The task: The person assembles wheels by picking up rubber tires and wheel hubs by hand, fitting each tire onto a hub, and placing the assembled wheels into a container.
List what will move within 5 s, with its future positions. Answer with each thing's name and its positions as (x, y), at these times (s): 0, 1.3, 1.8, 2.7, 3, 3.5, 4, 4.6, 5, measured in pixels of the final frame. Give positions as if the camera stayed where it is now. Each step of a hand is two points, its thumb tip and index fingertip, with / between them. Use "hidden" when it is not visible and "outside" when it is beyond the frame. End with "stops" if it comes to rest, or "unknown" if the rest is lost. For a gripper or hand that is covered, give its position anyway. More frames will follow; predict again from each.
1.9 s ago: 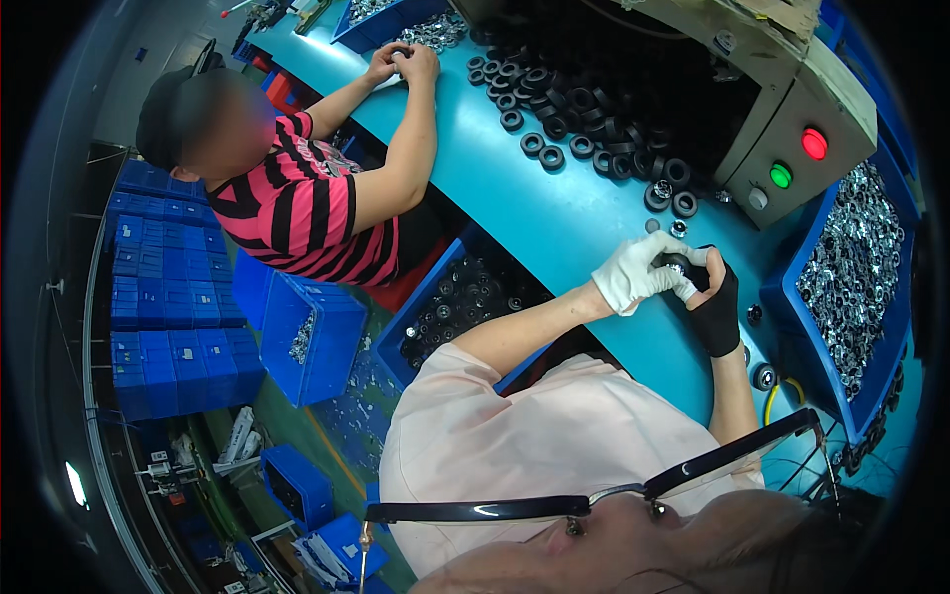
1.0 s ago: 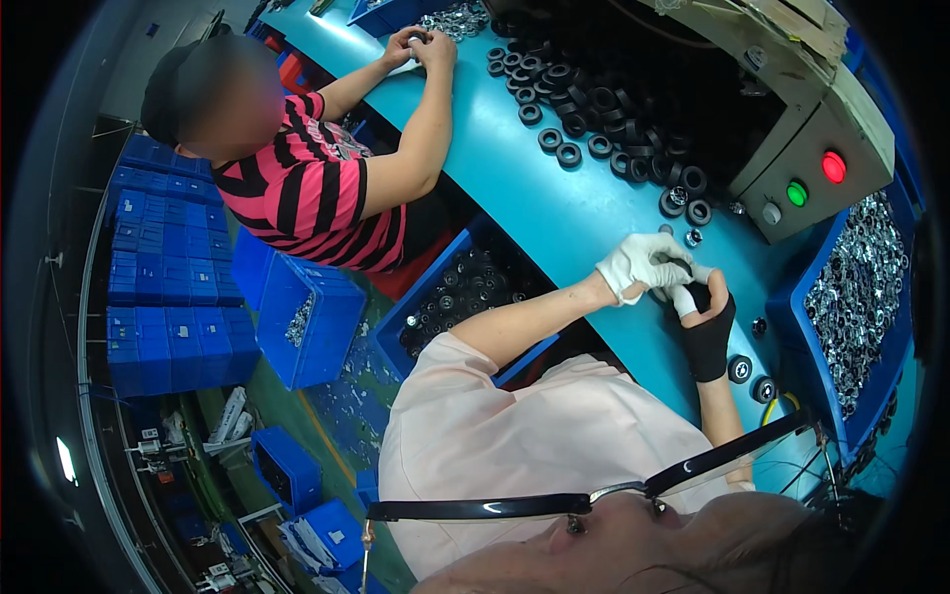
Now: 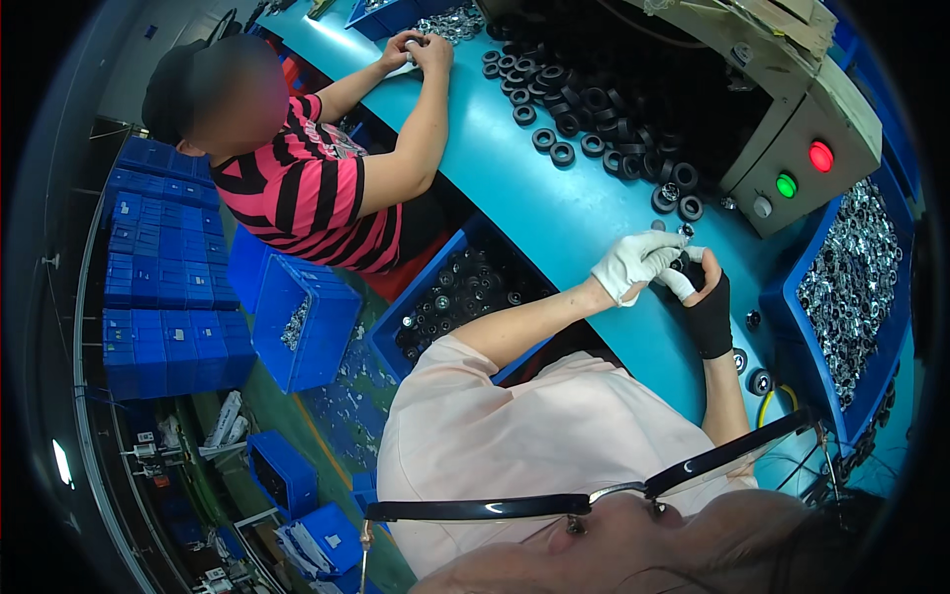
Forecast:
black toy wheel with chrome hub: (681, 264) (680, 258) (675, 251) (653, 247) hidden hidden hidden hidden hidden
left hand: (670, 254)/(679, 243) (684, 260)/(680, 247) (668, 227)/(670, 239) (641, 227)/(640, 247) (494, 280)/(481, 286) (533, 217)/(543, 223) (720, 83)/(725, 76) (715, 42)/(720, 29) (734, 63)/(738, 45)
right hand: (669, 271)/(678, 259) (677, 272)/(682, 250) (671, 264)/(681, 240) (657, 267)/(663, 240) (678, 225)/(681, 195) (667, 200)/(663, 188) (665, 287)/(656, 233) (657, 282)/(656, 249) (664, 275)/(665, 248)

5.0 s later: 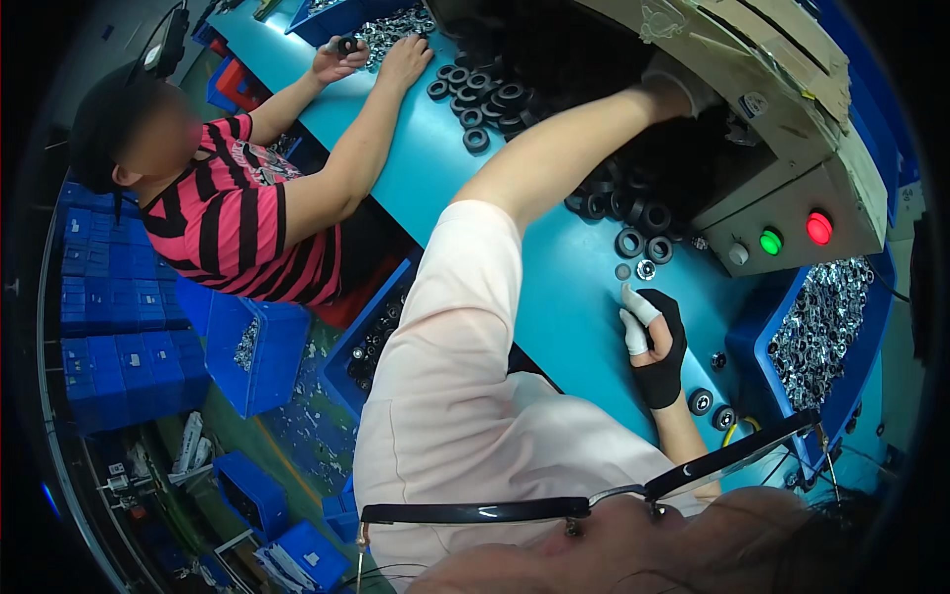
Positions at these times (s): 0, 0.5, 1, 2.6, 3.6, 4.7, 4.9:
black rubber tire: hidden (621, 254) (620, 276) (642, 299) (639, 307) (631, 309) (630, 318)
left hand: (720, 86)/(726, 67) (614, 250)/(620, 226) (614, 273)/(623, 252) (645, 314)/(654, 281) (635, 317)/(643, 293) (632, 316)/(633, 293) (634, 325)/(631, 304)
right hand: (628, 317)/(631, 291) (634, 303)/(651, 271) (629, 308)/(644, 279) (627, 312)/(655, 282) (623, 329)/(640, 312) (620, 326)/(635, 309) (623, 334)/(636, 319)

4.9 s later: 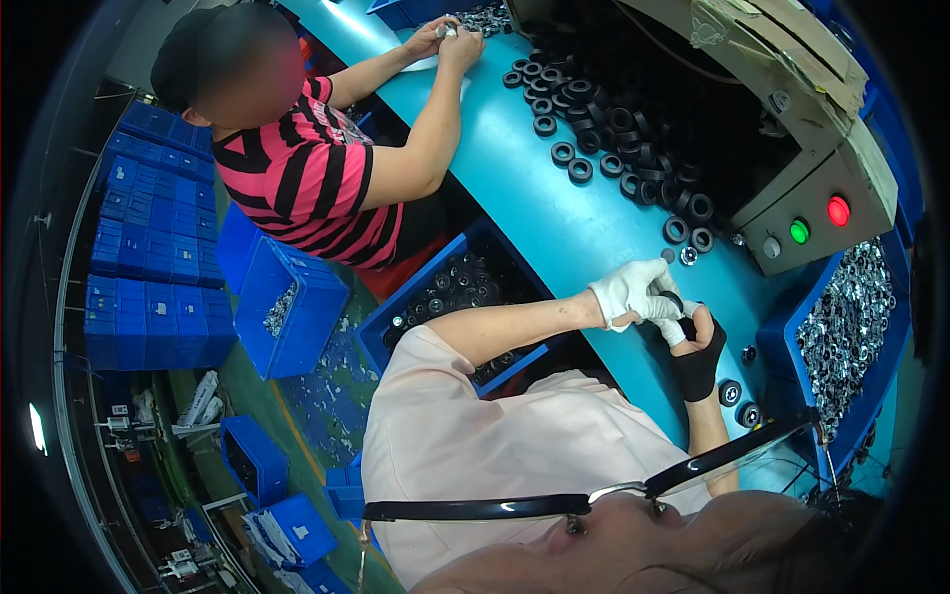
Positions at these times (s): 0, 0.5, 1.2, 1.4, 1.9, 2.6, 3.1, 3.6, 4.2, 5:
black rubber tire: (669, 306) (669, 294) (680, 292) (679, 296) (682, 299) (666, 289) (666, 281) stops
left hand: (672, 311)/(671, 293) (673, 304)/(670, 283) (671, 309)/(683, 279) (665, 307)/(682, 268) (670, 305)/(678, 286) (645, 298)/(655, 270) (662, 286)/(665, 266) (674, 289)/(665, 276) (659, 250)/(664, 265) (664, 266)/(663, 274)
right hand: (661, 321)/(675, 307) (661, 310)/(677, 281) (680, 290)/(685, 286) (671, 298)/(678, 291) (671, 291)/(675, 287) (659, 293)/(665, 282) (658, 292)/(668, 269) (659, 303)/(675, 266) (663, 291)/(674, 266) (660, 301)/(671, 265)

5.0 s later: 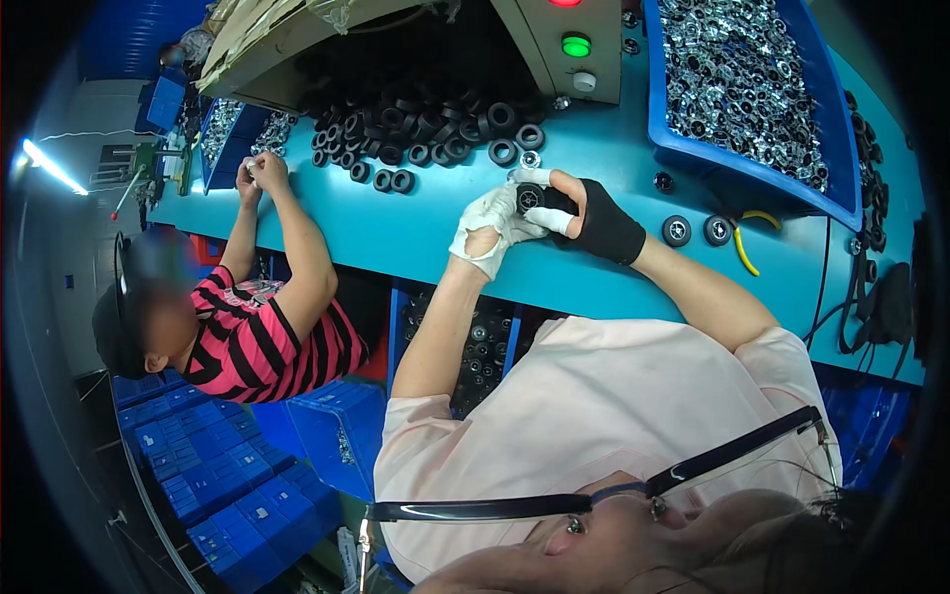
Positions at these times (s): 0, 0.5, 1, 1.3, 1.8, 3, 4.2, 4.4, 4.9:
chrome wheel hub: (530, 159) (530, 159) (530, 159) (530, 159) (530, 159) (545, 179) (558, 187) stops
left hand: (519, 187)/(531, 190) (535, 198)/(532, 198) (500, 176)/(529, 187) (515, 184)/(528, 189) (538, 197)/(532, 191) (486, 178)/(491, 161) outside outside outside
right hand: (536, 218)/(521, 181) (536, 221)/(524, 185) (534, 214)/(522, 182) (538, 213)/(523, 181) (541, 216)/(528, 175) (551, 167)/(534, 164) (557, 206)/(548, 180) (556, 201)/(547, 176) (554, 204)/(542, 182)

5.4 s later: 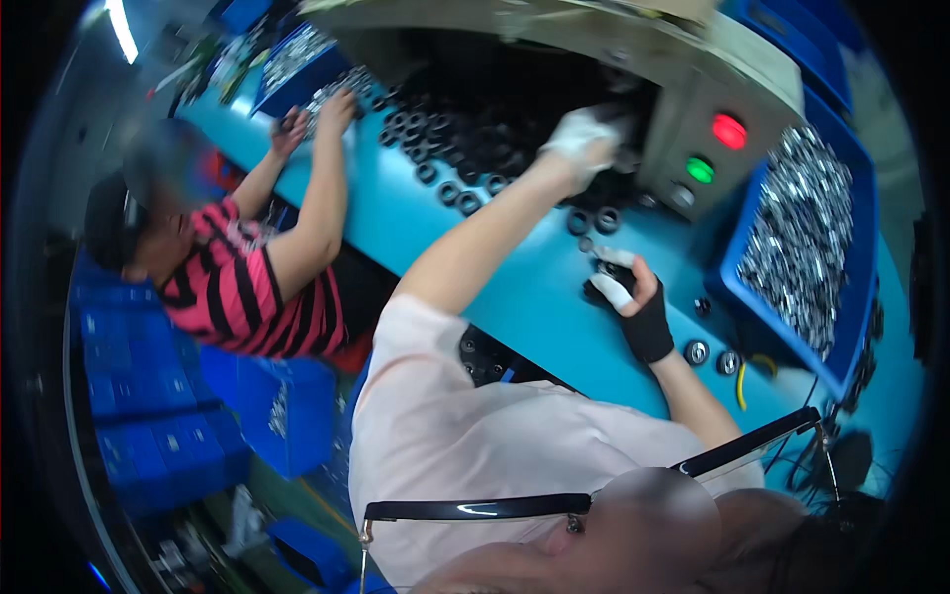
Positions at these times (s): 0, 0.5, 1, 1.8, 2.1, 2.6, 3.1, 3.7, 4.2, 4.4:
black rubber tire: (609, 114) (556, 252) (554, 258) (552, 269) (550, 269) (569, 267) (569, 265) (583, 275) stops
left hand: (622, 132)/(630, 115) (543, 250)/(558, 239) (545, 259)/(557, 242) (545, 270)/(585, 262) (543, 271)/(585, 265) (562, 277)/(564, 252) (562, 274)/(564, 248) (588, 275)/(593, 262) (585, 288)/(590, 259) (580, 287)/(577, 265)
right hand: (598, 281)/(600, 256) (589, 283)/(593, 254) (588, 283)/(590, 252) (591, 284)/(589, 254) (593, 283)/(590, 253) (584, 286)/(590, 256) (585, 287)/(589, 257) (593, 294)/(587, 263) (582, 298)/(582, 259) (585, 299)/(588, 273)

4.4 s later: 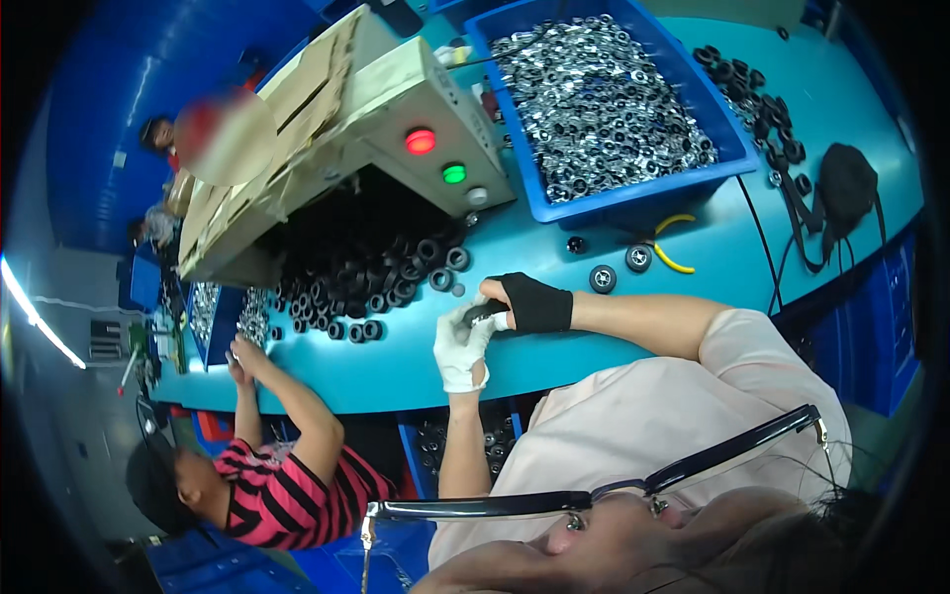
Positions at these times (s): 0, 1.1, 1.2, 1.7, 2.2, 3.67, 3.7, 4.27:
black rubber tire: (479, 313) (483, 316) (493, 316) (488, 310) (491, 302) (455, 304) (455, 304) (467, 307)
left hand: (486, 321)/(472, 309) (475, 322)/(477, 307) (484, 318)/(485, 308) (490, 304)/(489, 292) (495, 303)/(496, 301) (434, 314)/(448, 314) (435, 314)/(448, 314) (448, 316)/(461, 311)
right hand: (497, 326)/(484, 307) (485, 333)/(480, 315) (490, 328)/(491, 311) (496, 318)/(483, 297) (496, 322)/(476, 297) (464, 315)/(451, 295) (465, 315)/(451, 295) (474, 320)/(459, 298)

